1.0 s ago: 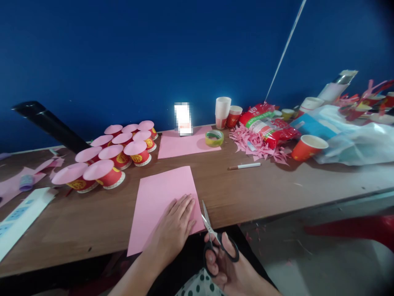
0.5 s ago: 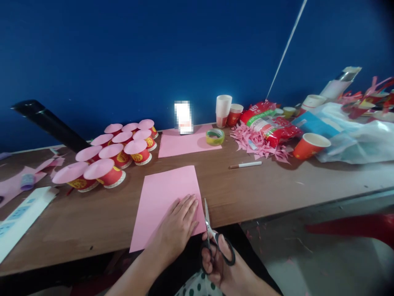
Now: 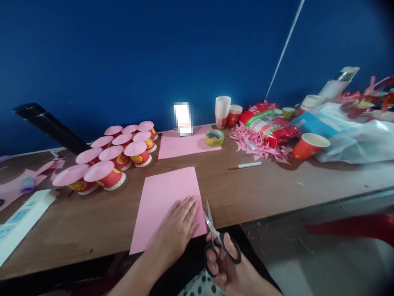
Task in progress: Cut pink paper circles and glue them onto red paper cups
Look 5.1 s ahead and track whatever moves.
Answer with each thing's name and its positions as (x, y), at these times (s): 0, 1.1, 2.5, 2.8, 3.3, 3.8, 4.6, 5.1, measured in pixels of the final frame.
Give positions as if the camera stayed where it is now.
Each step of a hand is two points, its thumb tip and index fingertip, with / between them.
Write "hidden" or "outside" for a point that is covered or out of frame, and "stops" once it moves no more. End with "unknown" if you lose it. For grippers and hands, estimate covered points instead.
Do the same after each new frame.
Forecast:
black-handled scissors: (214, 233) (211, 233) (248, 240) (246, 240) (252, 224) (250, 204) (247, 180) (245, 192)
plain pink paper sheet: (168, 206) (169, 206) (171, 199) (183, 197) (182, 195) (182, 195) (185, 202) (192, 198)
left hand: (195, 223)/(200, 203) (195, 224)/(201, 205) (190, 197)/(193, 184) (196, 197)/(202, 186) (182, 186)/(182, 174) (176, 179)/(170, 165) (172, 169)/(175, 169) (183, 165)/(185, 156)
right hand: (223, 233)/(211, 243) (217, 233)/(209, 241) (252, 260)/(234, 226) (248, 262)/(237, 239) (266, 236)/(250, 226) (267, 211)/(250, 202) (259, 183)/(236, 171) (255, 191)/(236, 185)

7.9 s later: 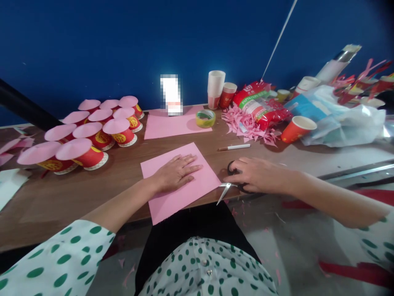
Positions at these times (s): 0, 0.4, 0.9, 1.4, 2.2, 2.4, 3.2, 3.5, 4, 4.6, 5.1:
black-handled scissors: (231, 184) (229, 184) (228, 185) (228, 187) (228, 188) (227, 189) (225, 189) (227, 190) (225, 191) (225, 193) (222, 194)
right hand: (242, 184)/(225, 180) (241, 186)/(225, 181) (239, 187)/(224, 181) (239, 188)/(224, 182) (239, 195)/(225, 182) (239, 197)/(226, 183) (236, 197)/(223, 183) (239, 197)/(224, 183) (237, 198)/(223, 185) (236, 200)/(222, 186) (233, 202)/(221, 188)

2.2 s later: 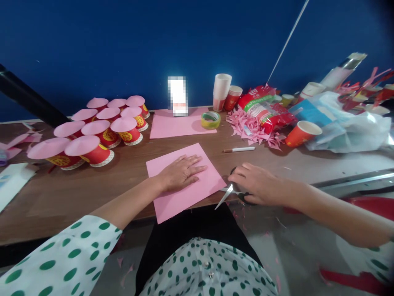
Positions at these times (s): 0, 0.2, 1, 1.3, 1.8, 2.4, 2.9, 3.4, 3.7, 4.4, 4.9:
black-handled scissors: (233, 189) (232, 190) (230, 190) (232, 192) (230, 193) (229, 194) (227, 195) (223, 196) (219, 197) (210, 200) (205, 199)
right hand: (244, 197)/(230, 183) (245, 199)/(231, 184) (241, 199)/(228, 185) (244, 199)/(229, 185) (242, 200)/(228, 186) (242, 202)/(227, 188) (239, 203)/(226, 189) (234, 203)/(222, 191) (231, 204)/(220, 191) (224, 205)/(214, 194) (217, 204)/(210, 197)

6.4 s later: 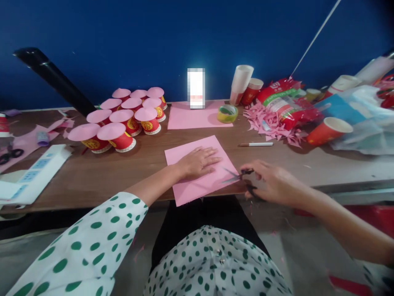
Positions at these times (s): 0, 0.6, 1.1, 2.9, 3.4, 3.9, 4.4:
black-handled scissors: (240, 177) (264, 158) (267, 154) stops
plain pink paper sheet: (201, 169) (198, 168) (182, 167) hidden (288, 103) (270, 114) (270, 114)
pink paper strip with drawn circles: hidden hidden (215, 179) (271, 179) (290, 187) (284, 175) (226, 159)
left hand: (215, 170)/(222, 159) (212, 161)/(216, 156) (197, 159)/(201, 151) unknown
right hand: (249, 189)/(242, 170) (273, 170)/(267, 160) (230, 202)/(221, 185) (286, 168)/(277, 160) (311, 187)/(293, 177) (300, 169)/(290, 161) (259, 163)/(254, 155)

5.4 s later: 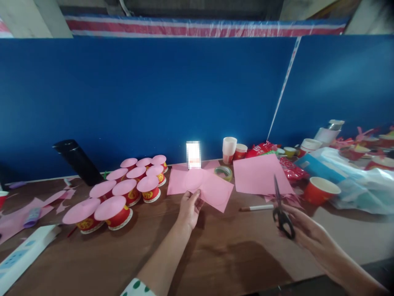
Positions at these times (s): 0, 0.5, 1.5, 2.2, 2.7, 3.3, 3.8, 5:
black-handled scissors: (242, 189) (228, 177) (219, 191) (216, 196) (216, 197) (216, 197) (217, 195) (221, 193)
pink paper strip with drawn circles: (203, 187) (191, 180) (206, 207) (204, 205) (204, 206) (204, 205) (205, 206) (210, 210)
left hand: (201, 191)/(197, 193) (191, 187)/(186, 189) (201, 192)/(200, 190) (198, 190)/(199, 193) (199, 190)/(200, 193) (199, 191)/(200, 194) (200, 191)/(200, 194) (207, 195)/(207, 197)

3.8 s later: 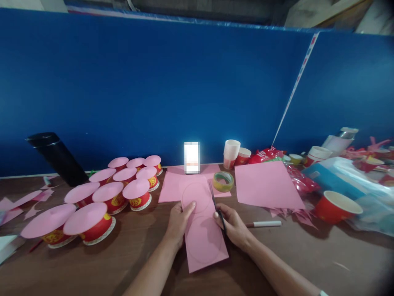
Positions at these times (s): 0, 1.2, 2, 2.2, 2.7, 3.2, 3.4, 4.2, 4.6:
pink paper strip with drawn circles: (202, 221) (207, 226) (206, 226) (206, 226) (207, 223) (207, 227) (207, 226) (208, 229) (208, 229)
left hand: (197, 202)/(197, 205) (205, 208)/(204, 208) (204, 207)/(204, 208) (204, 207)/(204, 208) (204, 207)/(203, 207) (204, 207)/(204, 208) stops
right hand: (213, 215)/(209, 213) (220, 208)/(216, 211) (216, 212)/(214, 212) (215, 213)/(213, 210) (217, 208)/(213, 207) (215, 213)/(213, 212) (215, 213)/(213, 211) (218, 209)/(216, 212) (216, 210)/(214, 209)

